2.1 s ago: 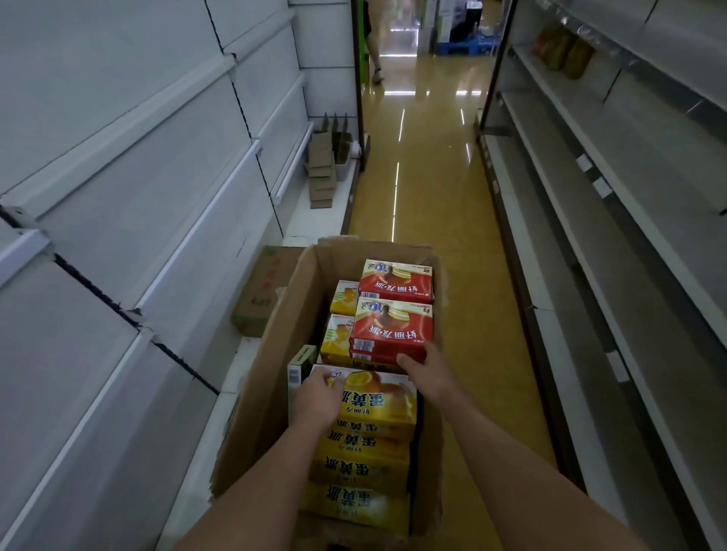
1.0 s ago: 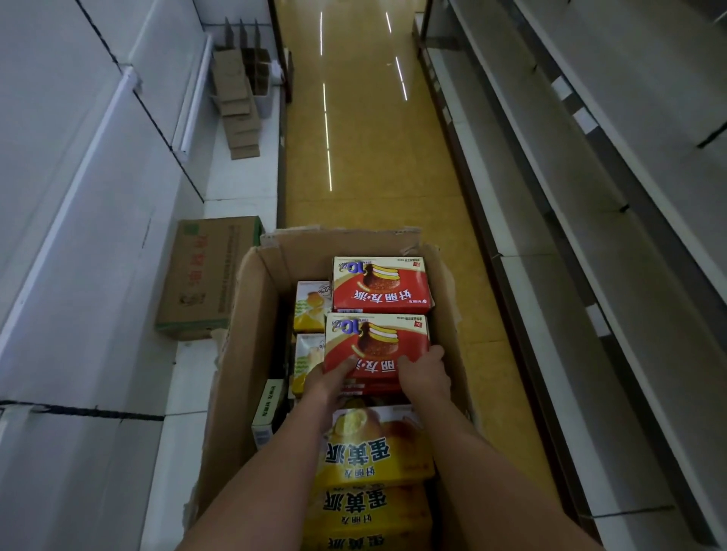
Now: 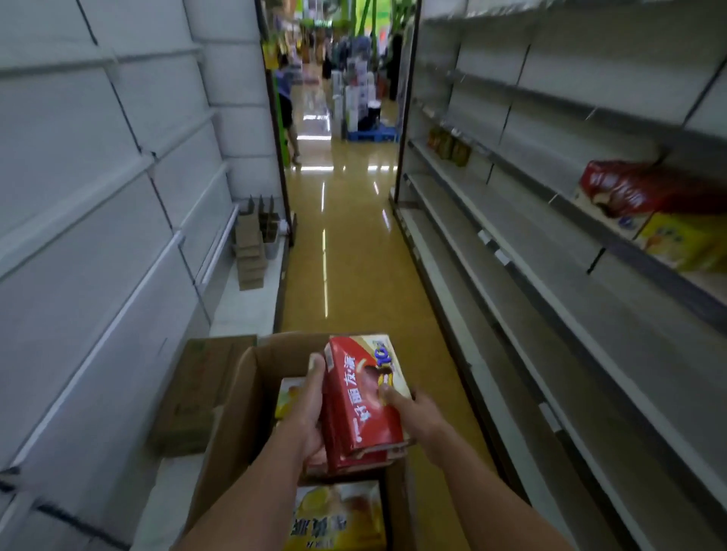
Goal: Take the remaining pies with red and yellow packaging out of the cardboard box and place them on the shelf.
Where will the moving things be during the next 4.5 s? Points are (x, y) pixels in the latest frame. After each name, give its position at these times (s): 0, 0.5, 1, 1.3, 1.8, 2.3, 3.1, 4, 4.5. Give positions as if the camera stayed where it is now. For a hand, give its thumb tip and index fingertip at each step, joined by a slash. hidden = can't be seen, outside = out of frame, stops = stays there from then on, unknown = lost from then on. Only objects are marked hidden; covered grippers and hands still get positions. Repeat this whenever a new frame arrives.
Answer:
red choco pie box: (369, 392) (576, 388) (703, 489) outside outside hidden hidden hidden hidden
red choco pie box: (346, 437) (479, 386) (599, 448) (705, 519) outside hidden hidden hidden hidden
left hand: (329, 356)/(354, 381) (454, 329)/(450, 345) (639, 417)/(598, 393) outside/(709, 456) outside unknown
right hand: (376, 387)/(382, 392) (591, 396)/(555, 400) (722, 496)/(670, 489) outside outside unknown

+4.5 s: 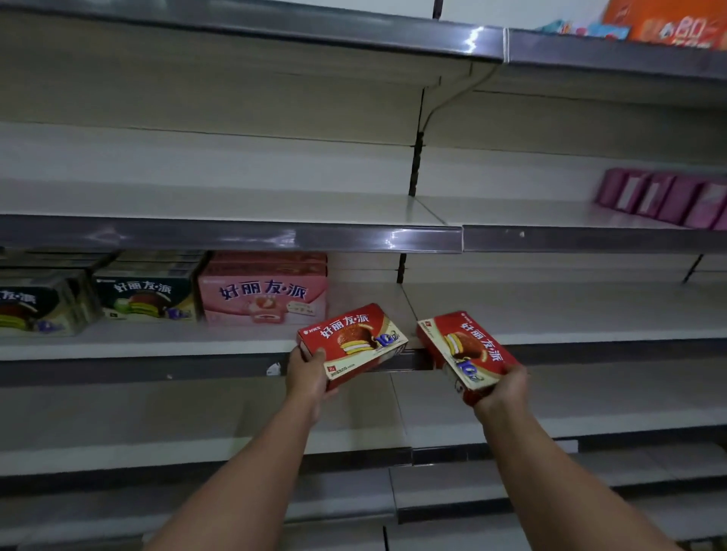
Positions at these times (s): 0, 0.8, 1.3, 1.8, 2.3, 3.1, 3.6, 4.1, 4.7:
red choco pie box: (468, 354) (478, 329) (478, 329) (478, 329) (478, 329) (389, 291) (379, 287) (370, 277) (372, 278)
red choco pie box: (353, 342) (384, 311) (381, 290) (369, 273) (369, 272) (370, 260) (370, 260) (370, 260) hidden
left hand: (320, 348)/(317, 346) (345, 311)/(340, 301) (356, 296)/(338, 286) (355, 284)/(343, 257) (369, 296)/(371, 289) (360, 297)/(352, 288) (355, 295)/(338, 292) (363, 292)/(349, 275) (359, 296)/(356, 292)
right hand: (496, 359)/(480, 357) (413, 313)/(420, 310) (406, 287)/(413, 289) (382, 276)/(388, 276) (416, 276)/(426, 270) (423, 288)/(436, 295) (400, 288)/(408, 282) (393, 279)/(395, 273) (396, 287)/(398, 288)

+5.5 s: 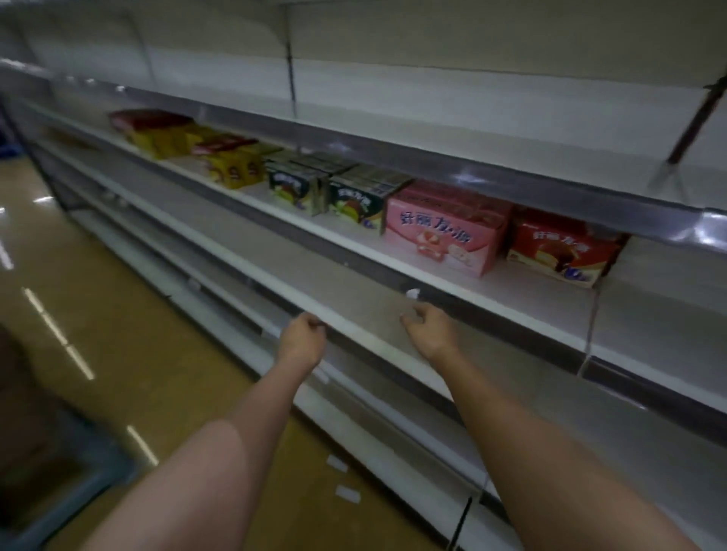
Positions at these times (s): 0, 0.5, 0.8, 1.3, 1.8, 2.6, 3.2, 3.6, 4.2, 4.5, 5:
left hand: (316, 325)/(316, 319) (46, 438)/(53, 436) outside outside outside outside outside outside outside outside outside
right hand: (401, 312)/(413, 306) (167, 381)/(194, 376) (39, 409)/(82, 397) outside/(6, 372) outside outside outside outside outside outside outside

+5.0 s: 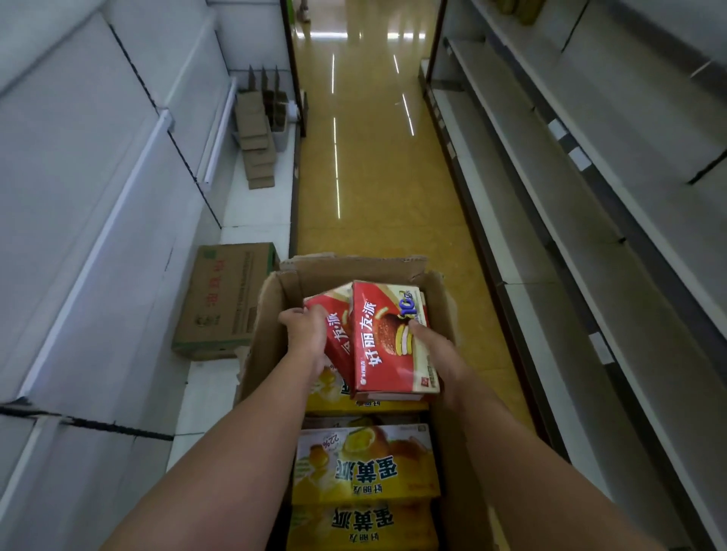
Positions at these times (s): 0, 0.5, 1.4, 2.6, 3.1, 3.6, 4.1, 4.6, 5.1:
red choco pie box: (393, 339) (480, 390) outside hidden hidden hidden hidden hidden hidden
red choco pie box: (334, 324) (416, 374) outside hidden hidden hidden hidden hidden hidden
left hand: (320, 313)/(308, 313) (483, 354)/(446, 344) unknown
right hand: (406, 326)/(396, 340) (481, 385)/(464, 383) unknown

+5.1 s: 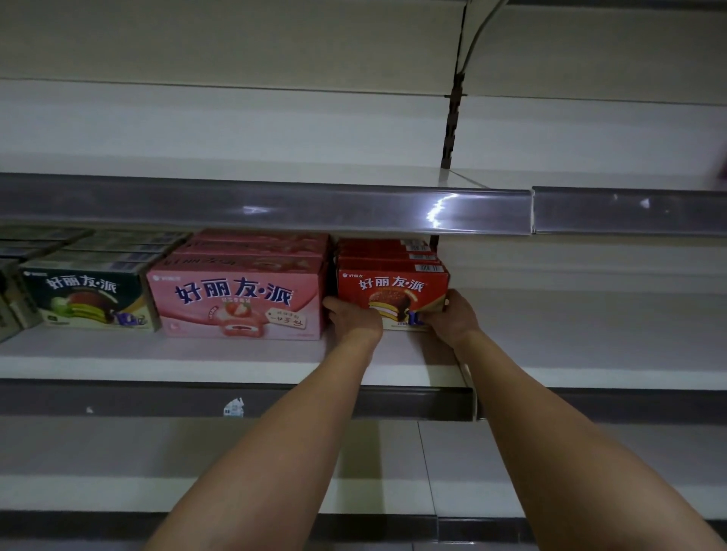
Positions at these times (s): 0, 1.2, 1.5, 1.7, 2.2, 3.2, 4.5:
left hand: (363, 307)/(336, 299) outside outside unknown
right hand: (419, 314)/(434, 297) (288, 448)/(298, 406) outside outside unknown

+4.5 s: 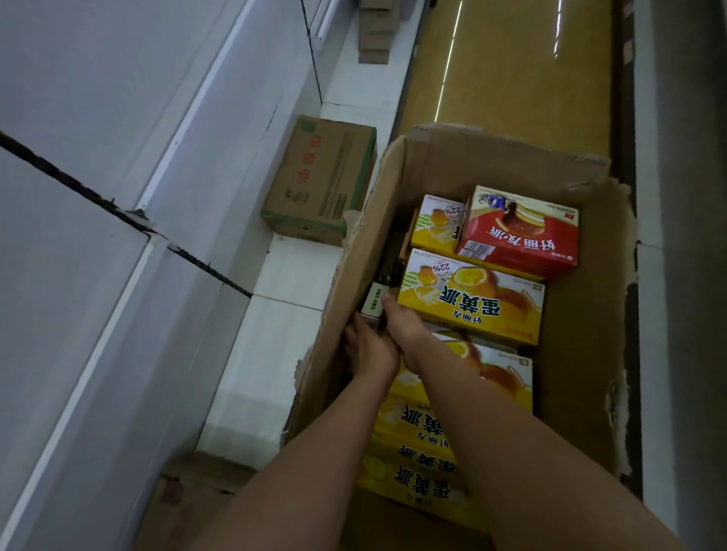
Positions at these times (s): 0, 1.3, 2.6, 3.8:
dark green matcha pie box: (376, 304) (578, 345) hidden hidden
left hand: (378, 315)/(355, 308) (576, 247)/(523, 236) unknown
right hand: (379, 292)/(372, 309) (632, 276)/(578, 294) unknown

